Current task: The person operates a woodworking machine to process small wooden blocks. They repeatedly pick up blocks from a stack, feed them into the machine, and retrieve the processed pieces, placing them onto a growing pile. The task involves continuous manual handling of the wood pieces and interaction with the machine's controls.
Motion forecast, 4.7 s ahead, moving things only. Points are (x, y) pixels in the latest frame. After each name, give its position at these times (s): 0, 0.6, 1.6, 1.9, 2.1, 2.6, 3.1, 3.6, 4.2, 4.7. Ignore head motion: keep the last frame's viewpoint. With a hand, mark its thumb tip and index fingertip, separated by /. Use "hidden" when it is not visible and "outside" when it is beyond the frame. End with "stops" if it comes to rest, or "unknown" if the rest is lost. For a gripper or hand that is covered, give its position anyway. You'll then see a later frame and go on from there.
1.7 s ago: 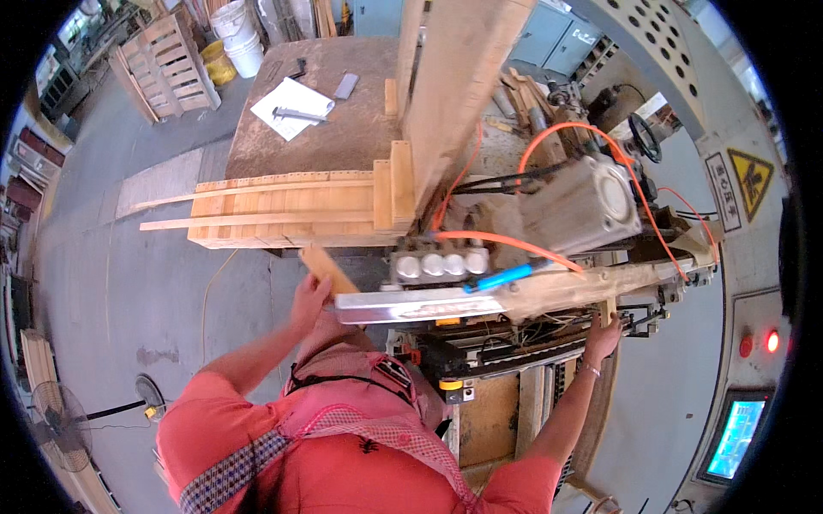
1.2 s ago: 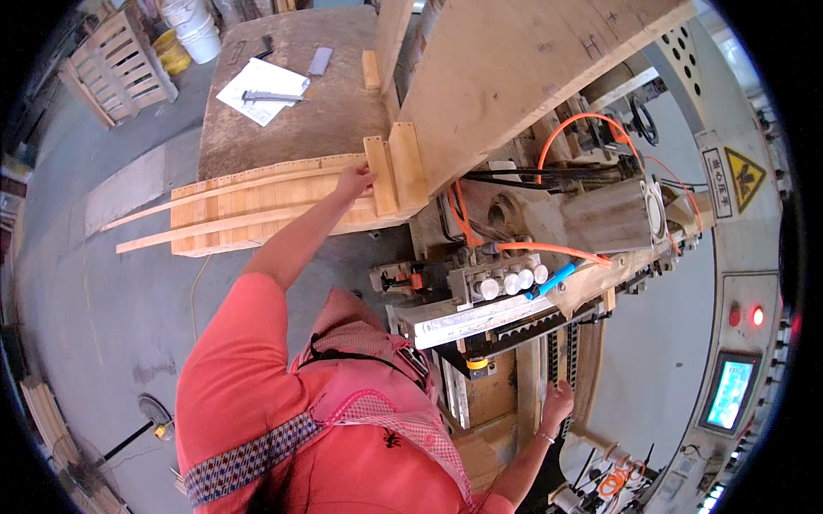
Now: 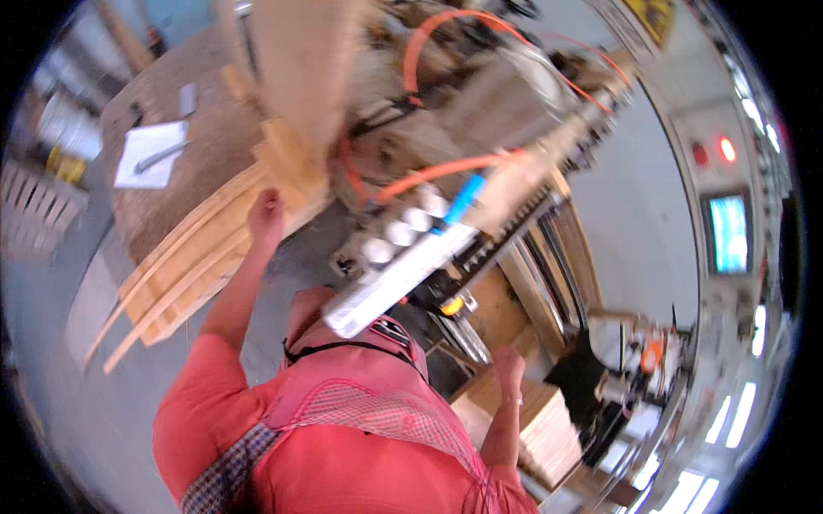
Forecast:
stack of wooden blocks: hidden (406, 434) (406, 434) (406, 434) (404, 438) (411, 439) (466, 466) (535, 435) (545, 444) hidden
small wooden block: hidden hidden hidden hidden hidden hidden hidden hidden (563, 446) (575, 319)
left hand: (280, 199)/(278, 193) (392, 302)/(394, 300) (466, 442)/(462, 426) (460, 446)/(457, 429) (455, 451)/(454, 437) (450, 449)/(456, 433) (506, 474)/(524, 458) (570, 426)/(571, 404) (512, 348)/(518, 336) (512, 298)/(515, 289)
right hand: (491, 360)/(499, 357) (451, 411)/(457, 412) (420, 466)/(416, 461) (422, 466)/(418, 462) (419, 467)/(416, 463) (423, 467)/(418, 462) (472, 500)/(467, 493) (529, 469)/(518, 461) (557, 446)/(564, 451) (568, 215)/(577, 210)

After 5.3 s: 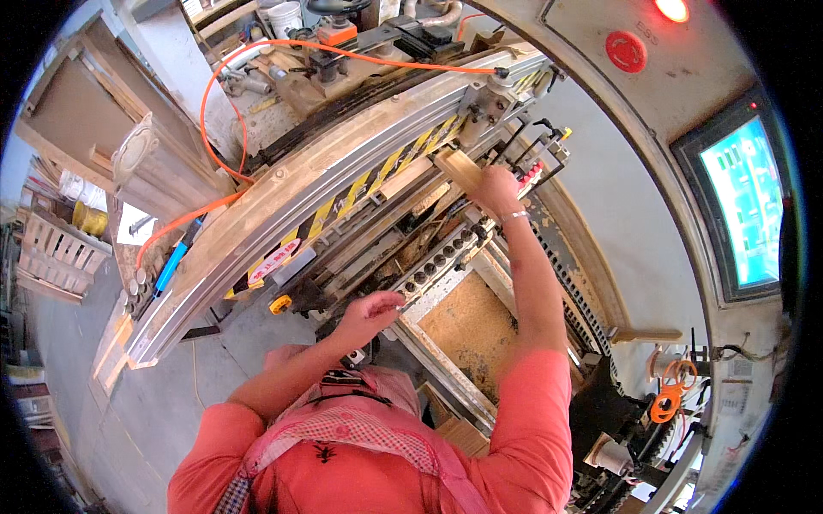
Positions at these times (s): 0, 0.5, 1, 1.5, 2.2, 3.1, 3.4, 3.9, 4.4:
small wooden block: (458, 172) (395, 274) (373, 296) stops
small wooden block: (473, 173) (443, 230) (450, 175) (455, 175) (447, 171) stops
left hand: (396, 314)/(401, 300) (402, 279)/(408, 268) (378, 289)/(385, 293) (390, 300)/(395, 301) stops
right hand: (472, 193)/(484, 184) (440, 256)/(455, 243) (450, 193)/(463, 183) (447, 184)/(469, 182) (450, 188)/(461, 180) (448, 185)/(458, 177) (443, 183)/(460, 177) stops

